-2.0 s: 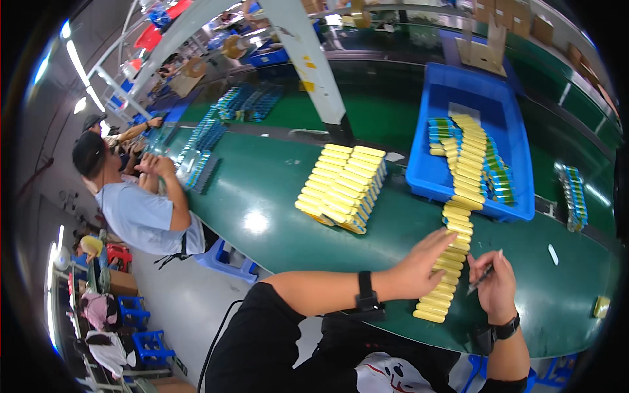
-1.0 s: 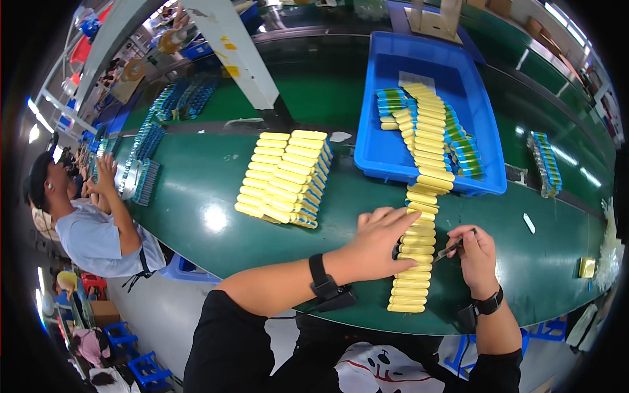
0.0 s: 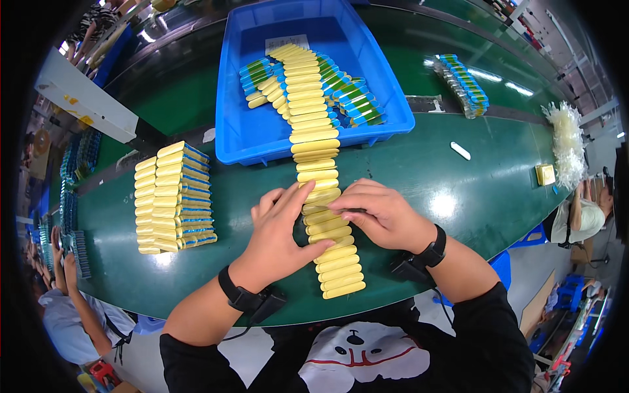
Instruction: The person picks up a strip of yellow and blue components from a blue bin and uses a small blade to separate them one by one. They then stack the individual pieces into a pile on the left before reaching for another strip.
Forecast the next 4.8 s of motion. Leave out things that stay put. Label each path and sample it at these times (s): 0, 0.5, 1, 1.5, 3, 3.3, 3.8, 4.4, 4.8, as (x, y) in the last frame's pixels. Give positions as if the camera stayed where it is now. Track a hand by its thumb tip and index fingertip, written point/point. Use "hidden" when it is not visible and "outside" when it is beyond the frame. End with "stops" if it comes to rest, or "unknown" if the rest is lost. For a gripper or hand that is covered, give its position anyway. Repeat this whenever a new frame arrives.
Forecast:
long strip of yellow and blue components: (314, 152) (307, 125) (322, 153) (313, 160) (335, 155) (322, 159) (322, 156) (332, 127) (351, 145)
small black blade: (346, 209) (364, 188) (371, 271) (360, 279) (369, 276) (360, 284) (363, 220) (363, 191) (358, 264)
left hand: (324, 246)/(311, 184) (322, 242)/(309, 179) (334, 273)/(323, 201) (312, 231)/(311, 190) (327, 252)/(328, 194) (316, 231)/(313, 179) (317, 232)/(311, 181) (317, 230)/(309, 177) (325, 259)/(329, 196)
right hand: (344, 216)/(332, 206) (365, 198)/(356, 189) (368, 269)/(357, 276) (353, 281)/(350, 288) (365, 271)/(358, 278) (355, 288)/(352, 294) (358, 243)/(350, 248) (360, 199)/(353, 192) (359, 262)/(346, 271)

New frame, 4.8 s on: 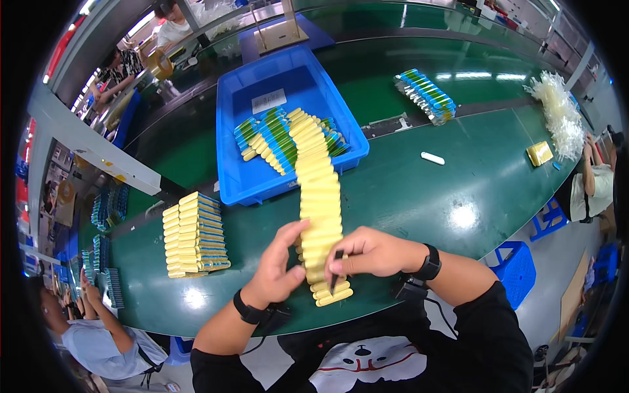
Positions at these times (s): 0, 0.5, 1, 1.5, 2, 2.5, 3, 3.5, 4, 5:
long strip of yellow and blue components: (317, 177) (293, 199) (295, 199) (312, 188) (317, 194) (306, 190) (309, 191) (311, 187) (311, 187) (310, 201)
small black blade: (336, 270) (358, 315) (361, 308) (380, 277) (361, 304) (352, 294) (366, 302) (325, 234) (331, 226) (351, 308)
left hand: (309, 269)/(310, 219) (297, 243)/(284, 192) (313, 253)/(284, 190) (296, 244)/(280, 203) (289, 252)/(298, 202) (309, 252)/(298, 209) (311, 254)/(301, 214) (312, 254)/(301, 212) (313, 254)/(302, 212) (304, 255)/(304, 204)
right hand: (335, 268)/(328, 277) (354, 321)/(351, 327) (359, 315)/(356, 319) (389, 267)/(384, 277) (359, 311)/(357, 316) (346, 298)/(351, 306) (359, 306)/(367, 312) (325, 239)/(308, 232) (329, 230)/(322, 224) (347, 313)/(345, 319)

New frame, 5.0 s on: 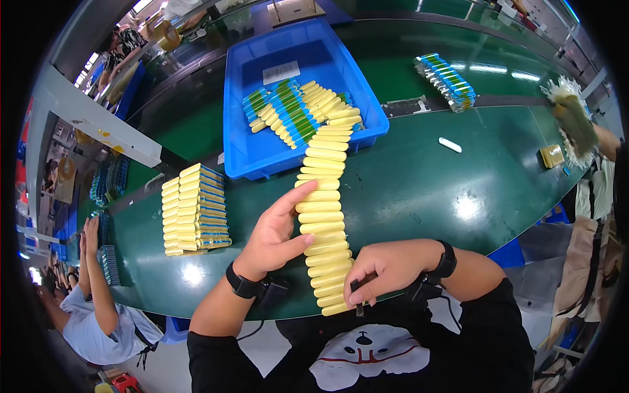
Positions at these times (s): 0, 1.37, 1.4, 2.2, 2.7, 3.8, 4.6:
long strip of yellow and blue components: (320, 180) (316, 164) (316, 164) (323, 181) (305, 169) (310, 155) (305, 171)
small black blade: (358, 297) (334, 209) (336, 208) (356, 301) (355, 276) (350, 204) (357, 278)
right hand: (354, 302)/(351, 307) (331, 214)/(322, 208) (333, 213)/(325, 207) (353, 305)/(347, 309) (349, 281)/(351, 287) (346, 212)/(337, 211) (350, 284)/(353, 289)

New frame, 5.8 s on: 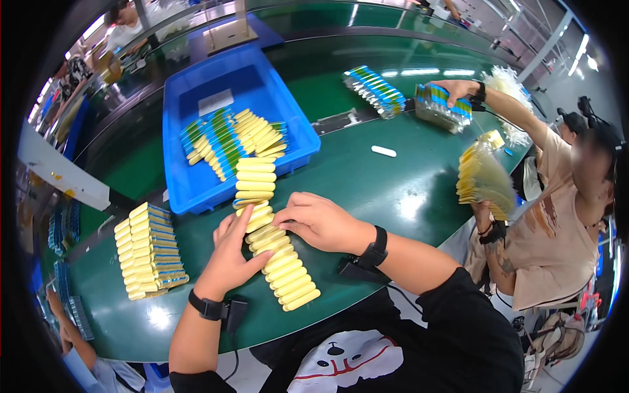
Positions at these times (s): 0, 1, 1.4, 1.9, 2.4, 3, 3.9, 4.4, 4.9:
long strip of yellow and blue components: (255, 192) (265, 211) (258, 205) (258, 200) (257, 185) (257, 208) (252, 195) (249, 182) (268, 214)
small black blade: (285, 222) (322, 308) (325, 294) (282, 229) (300, 214) (322, 303) (277, 233) (304, 208) (325, 290)
left hand: (270, 256)/(250, 205) (273, 263)/(261, 209) (274, 253)/(257, 205) (277, 253)/(257, 203) (276, 265)/(261, 214) (272, 258)/(257, 205) (274, 248)/(251, 200) (272, 255)/(253, 204) (279, 262)/(261, 204)
right hand: (285, 229)/(279, 224) (317, 316)/(322, 318) (323, 303)/(331, 306) (281, 234)/(267, 228) (297, 223)/(288, 224) (318, 309)/(321, 312) (278, 235)/(266, 231) (302, 210)/(293, 211) (319, 296)/(321, 303)

